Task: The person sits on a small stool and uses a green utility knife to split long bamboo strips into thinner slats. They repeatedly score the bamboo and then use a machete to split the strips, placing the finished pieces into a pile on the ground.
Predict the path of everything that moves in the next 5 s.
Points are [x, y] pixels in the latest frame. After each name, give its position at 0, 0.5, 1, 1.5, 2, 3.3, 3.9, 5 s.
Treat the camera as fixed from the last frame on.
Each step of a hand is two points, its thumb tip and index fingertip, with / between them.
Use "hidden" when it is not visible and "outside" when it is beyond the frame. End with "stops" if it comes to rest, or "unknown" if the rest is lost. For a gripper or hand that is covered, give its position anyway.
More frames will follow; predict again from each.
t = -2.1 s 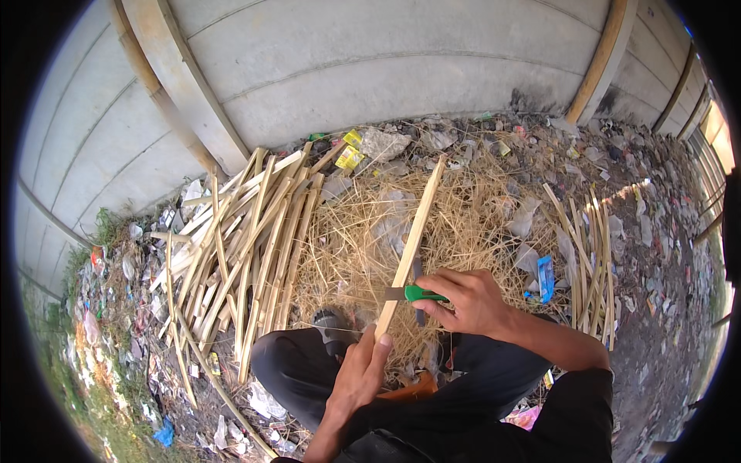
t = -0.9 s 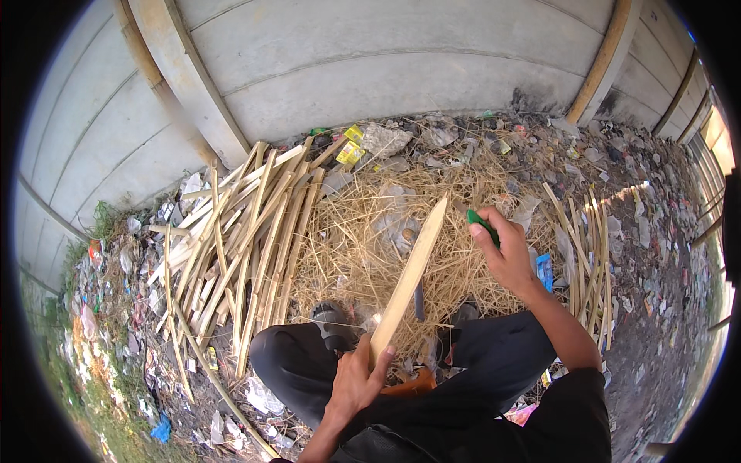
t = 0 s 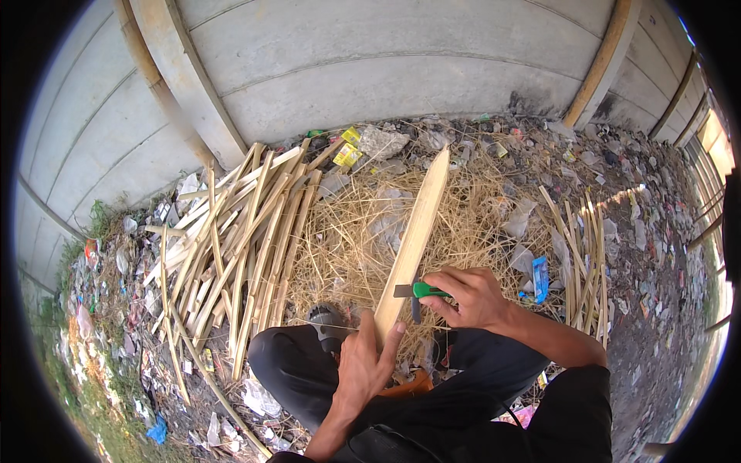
pointed bamboo strip: [401, 279] [403, 290] [393, 283] [398, 273] [400, 302] [411, 310] [404, 264] [385, 284]
green utility knife: [427, 291] [472, 220] [424, 292] [425, 282] [486, 202] [506, 208] [422, 297] [485, 236]
left hand: [402, 324]/[374, 329] [394, 341]/[377, 345] [393, 331]/[369, 338] [401, 324]/[374, 327] [392, 353]/[373, 353] [374, 398]/[359, 387] [389, 341]/[376, 329] [372, 357]/[361, 357]
right hand: [423, 302]/[428, 283] [463, 226]/[467, 215] [420, 302]/[423, 284] [420, 291]/[426, 274] [479, 201]/[483, 199] [491, 197]/[483, 200] [415, 309]/[422, 290] [474, 240]/[476, 231]

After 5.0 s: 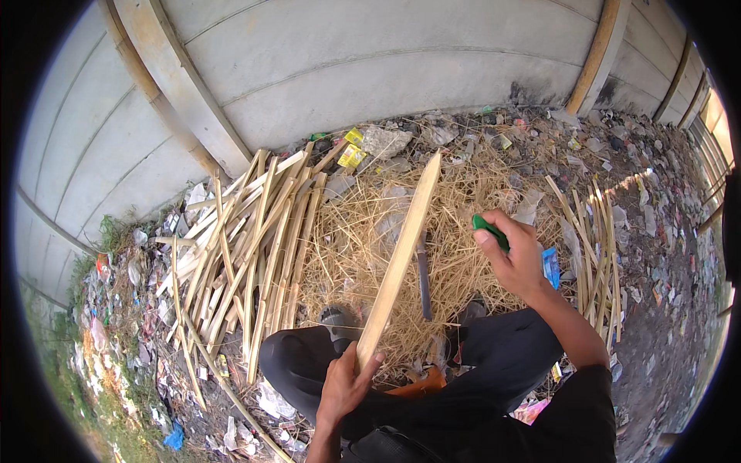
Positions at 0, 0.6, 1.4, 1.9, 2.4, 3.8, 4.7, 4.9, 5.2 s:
pointed bamboo strip: [391, 282] [407, 263] [416, 292] [403, 269] [407, 262] [407, 266] [405, 271] [408, 308] [397, 270]
green utility knife: [487, 230] [416, 300] [484, 202] [416, 302] [437, 263] [424, 298] [449, 256] [461, 245] [478, 227]
left hand: [380, 356]/[369, 357] [394, 326]/[391, 327] [389, 358]/[386, 366] [390, 340]/[373, 344] [396, 334]/[377, 339] [404, 334]/[375, 337] [399, 346]/[375, 351] [389, 375]/[368, 373] [390, 343]/[361, 343]
right hand: [475, 235]/[478, 226] [412, 312]/[418, 295] [470, 209]/[476, 201] [413, 312]/[418, 294] [434, 267]/[442, 252] [418, 310]/[424, 293] [442, 262]/[449, 245] [525, 157]/[522, 159] [464, 212]/[448, 223]

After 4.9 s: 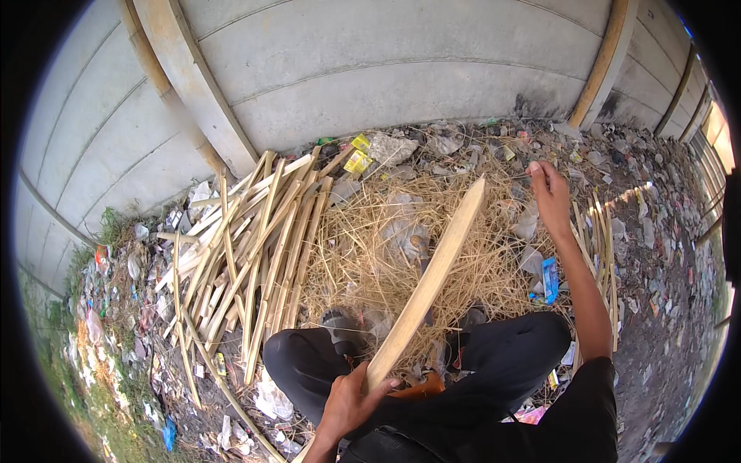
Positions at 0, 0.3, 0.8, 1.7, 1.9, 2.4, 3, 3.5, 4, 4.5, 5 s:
pointed bamboo strip: [413, 310] [404, 273] [433, 279] [426, 276] [423, 247] [418, 258] [417, 249] [424, 244] [431, 243] stops
green utility knife: [467, 249] [483, 233] [514, 209] [568, 193] [572, 195] [541, 202] [484, 238] [422, 297] [415, 296] [421, 285] [428, 273]
left hand: [394, 375]/[372, 374] [396, 343]/[367, 344] [391, 361]/[329, 304] [296, 396]/[260, 339] [295, 382]/[232, 320] [387, 341]/[359, 283] [403, 344]/[379, 323] [406, 329]/[386, 320] [412, 324]/[392, 320] stops
right hand: [529, 167]/[526, 169] [471, 217]/[455, 228] [499, 190]/[488, 196] [566, 164]/[561, 173] [569, 168]/[566, 174] [531, 175]/[523, 186] [478, 248]/[477, 236] [422, 311]/[431, 287] [417, 311]/[421, 290] [425, 298]/[430, 280] [433, 278]/[439, 263]

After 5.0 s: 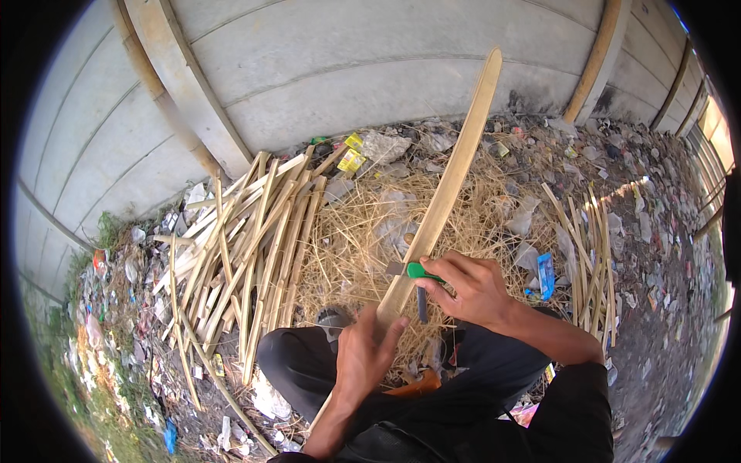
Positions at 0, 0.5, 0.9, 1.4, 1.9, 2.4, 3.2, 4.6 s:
pointed bamboo strip: [425, 240] [412, 242] [418, 235] [421, 237] [369, 272] [308, 272] [291, 283] [289, 282]
green utility knife: [419, 271] [419, 269] [400, 288] [423, 253] [479, 227] [500, 232] [493, 262] [493, 262]
machete: [421, 299] [421, 299] [421, 299] [421, 299] [421, 299] [421, 299] [413, 252] [432, 247]
left hand: [405, 319]/[383, 323] [390, 334]/[375, 334] [402, 317]/[382, 321] [401, 319]/[382, 323] [355, 338]/[341, 337] [298, 285]/[294, 276] [272, 295]/[266, 297] [256, 297]/[258, 294]
right hand: [424, 276]/[430, 260] [423, 283]/[428, 268] [407, 303]/[410, 284] [426, 267]/[433, 252] [477, 230]/[478, 220] [499, 230]/[503, 227] [413, 263]/[427, 251] [464, 243]/[467, 237]

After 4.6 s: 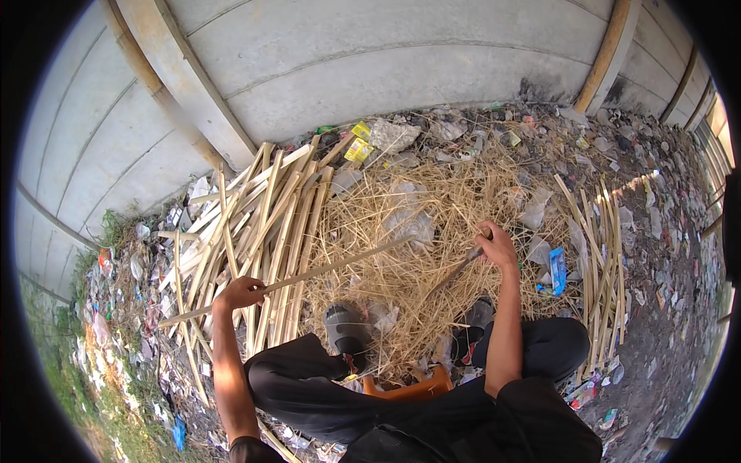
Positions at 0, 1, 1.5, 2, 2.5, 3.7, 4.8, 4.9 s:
machete: [460, 269] [430, 179] [427, 182] [431, 196] [441, 228] [458, 265] [433, 253] [437, 234]
left hand: [262, 295]/[265, 291] [264, 302]/[269, 301] [266, 300]/[269, 301] [268, 297]/[270, 302] [270, 296]/[271, 302] [279, 290]/[270, 293] stops
right hand: [476, 238]/[480, 231] [507, 202]/[490, 202] [472, 226]/[429, 208] [470, 231]/[421, 216] [456, 236]/[426, 230] [432, 242]/[425, 248] [430, 267]/[435, 279] [433, 252]/[435, 263]

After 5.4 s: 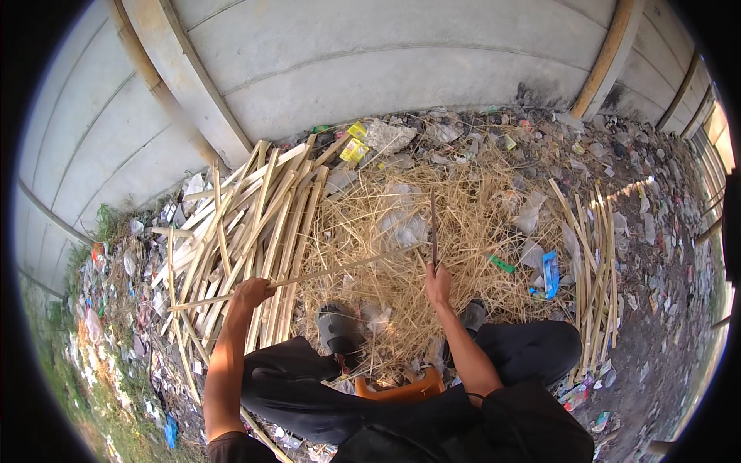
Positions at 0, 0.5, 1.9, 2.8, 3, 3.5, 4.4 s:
pointed bamboo strip: [296, 279] [296, 274] [297, 287] [293, 293] [300, 289] [295, 294] [295, 284]
machete: [434, 235] [436, 233] [433, 225] [420, 236] [424, 252] [429, 250] [424, 258]
left hand: [275, 290]/[268, 289] [268, 287]/[261, 283] [280, 300]/[266, 309] [278, 308]/[266, 319] [284, 308]/[272, 318] [285, 304]/[267, 318] [282, 290]/[270, 304]
right hand: [429, 261]/[429, 270] [428, 260]/[427, 269] [429, 252]/[428, 262] [420, 262]/[424, 279] [423, 271]/[428, 285] [424, 276]/[424, 283] [421, 282]/[420, 287]

